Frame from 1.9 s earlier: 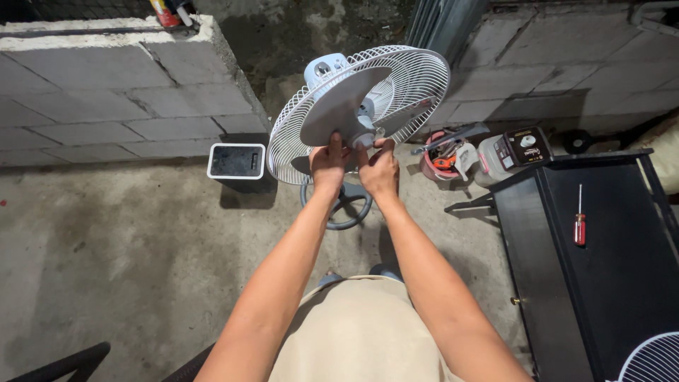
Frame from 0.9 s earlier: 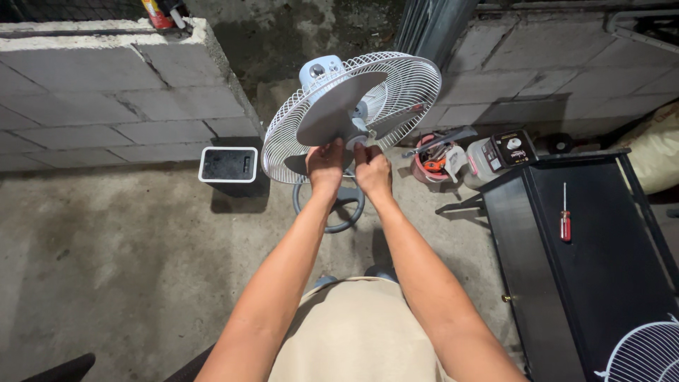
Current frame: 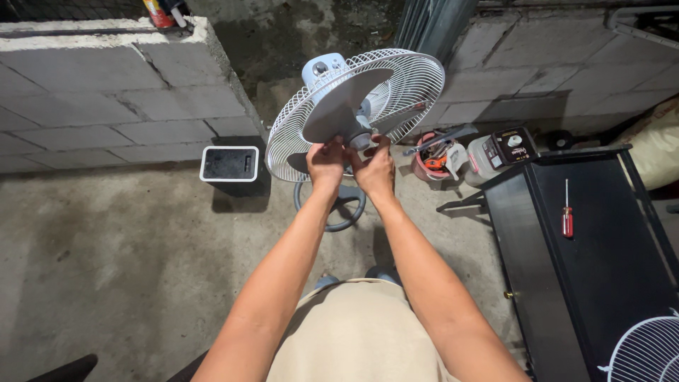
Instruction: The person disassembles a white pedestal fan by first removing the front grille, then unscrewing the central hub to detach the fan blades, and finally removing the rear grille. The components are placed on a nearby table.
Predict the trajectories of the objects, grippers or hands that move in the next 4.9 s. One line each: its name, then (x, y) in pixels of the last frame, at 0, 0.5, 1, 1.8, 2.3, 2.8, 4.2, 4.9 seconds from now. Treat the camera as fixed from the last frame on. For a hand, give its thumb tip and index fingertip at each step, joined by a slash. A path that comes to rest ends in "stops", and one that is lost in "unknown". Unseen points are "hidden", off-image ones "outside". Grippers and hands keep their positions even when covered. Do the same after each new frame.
right hand: (349, 151)/(374, 139) (359, 141)/(371, 142) (355, 146)/(372, 144) (355, 145)/(369, 148) (353, 147)/(367, 149) (356, 147)/(368, 149) stops

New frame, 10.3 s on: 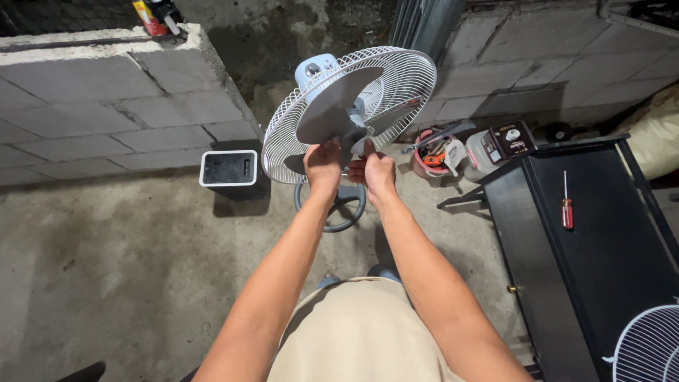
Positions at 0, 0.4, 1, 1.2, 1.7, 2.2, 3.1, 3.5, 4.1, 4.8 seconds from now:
small white blade cap: (362, 146) (385, 155) (498, 195) (548, 219) (612, 272) (610, 287) (622, 316) (615, 310) stops
gray three-blade fan propeller: (350, 129) (361, 142) (361, 142) (361, 142) (361, 142) (361, 142) (361, 142) (361, 142) (361, 142) (347, 137)
left hand: (336, 141)/(336, 143) (364, 160)/(365, 157) (481, 190)/(479, 189) (531, 212)/(528, 212) (584, 258)/(579, 258) (573, 267)/(568, 269) (572, 271)/(567, 273) (539, 243)/(533, 247) (396, 190)/(396, 193) (354, 149)/(328, 131)
right hand: (370, 139)/(358, 155) (392, 150)/(381, 161) (510, 194)/(496, 200) (561, 219)/(547, 223) (616, 270)/(620, 277) (609, 285)/(623, 293) (621, 319)/(638, 325) (595, 276)/(615, 276) (463, 204)/(470, 197) (372, 147)/(377, 126)

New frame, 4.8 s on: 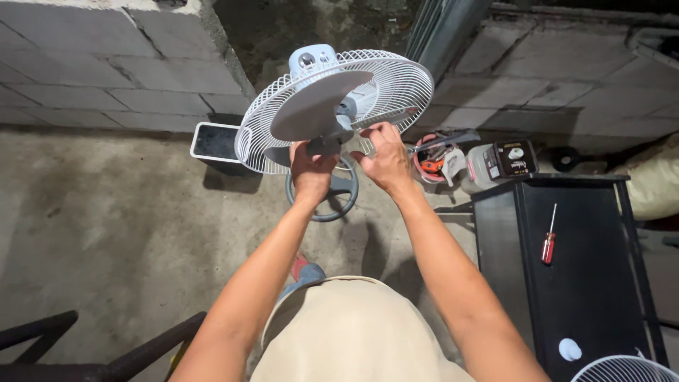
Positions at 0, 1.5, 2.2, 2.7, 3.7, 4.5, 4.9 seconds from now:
gray three-blade fan propeller: (331, 140) (333, 132) (335, 132) (334, 132) (335, 133) (345, 157) (360, 163)
left hand: (337, 153)/(313, 131) (347, 149)/(329, 132) (346, 146)/(340, 135) (338, 147)/(338, 126) (312, 142)/(317, 129) (331, 116)/(335, 107) (334, 151)/(336, 139)
right hand: (354, 155)/(362, 134) (345, 144)/(341, 112) (346, 143)/(346, 119) (354, 142)/(346, 119) (340, 151)/(347, 122) (341, 179)/(353, 151) (358, 178)/(371, 149)

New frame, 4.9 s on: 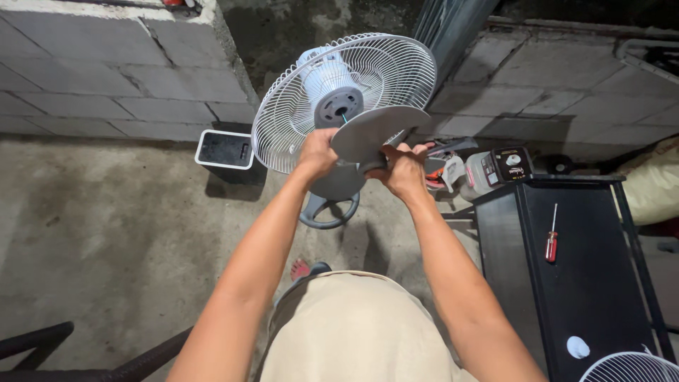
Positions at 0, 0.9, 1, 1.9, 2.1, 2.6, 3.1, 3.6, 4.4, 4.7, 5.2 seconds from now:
gray three-blade fan propeller: (371, 161) (496, 233) (524, 247) (638, 268) (622, 243) (606, 225) (615, 225) (601, 207) stops
left hand: (347, 151)/(348, 139) (472, 249)/(483, 227) (499, 260)/(520, 233) (581, 294)/(608, 272) (585, 286)/(606, 262) (567, 281)/(579, 254) (603, 276)/(619, 251) (587, 245)/(601, 214) (391, 163)/(382, 135) (364, 150)/(358, 127) (345, 136)/(338, 117)
right hand: (369, 177)/(381, 149) (489, 242)/(515, 229) (517, 255)/(541, 248) (645, 265)/(641, 277) (630, 239)/(630, 252) (612, 224)/(617, 230) (624, 225)/(633, 228) (591, 203)/(604, 195) (387, 139)/(395, 129) (364, 127)/(370, 120) (347, 115)/(366, 114)

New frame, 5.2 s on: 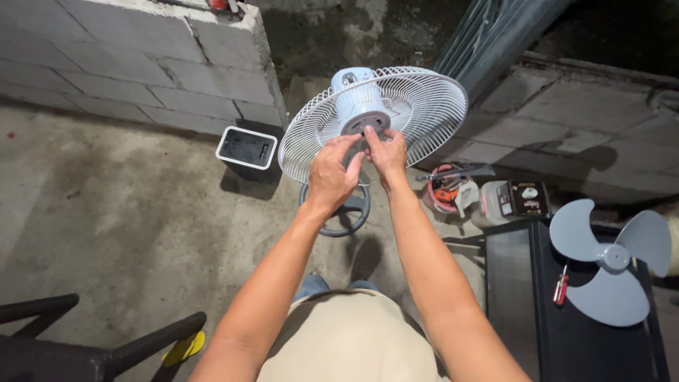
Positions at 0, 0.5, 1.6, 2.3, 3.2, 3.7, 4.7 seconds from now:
gray grille lock nut: (367, 131) (376, 119) stops
left hand: (361, 156)/(357, 135) (365, 124)/(368, 101) (365, 93)/(385, 63) (365, 93)/(384, 64) (362, 93)/(385, 64) (359, 88)/(387, 62) (358, 88)/(386, 65)
right hand: (367, 130)/(386, 131) (368, 121)/(382, 122) (373, 122)/(384, 124) (365, 123)/(370, 139) (371, 118)/(368, 134) (369, 125)/(368, 134) (361, 126)/(389, 120)

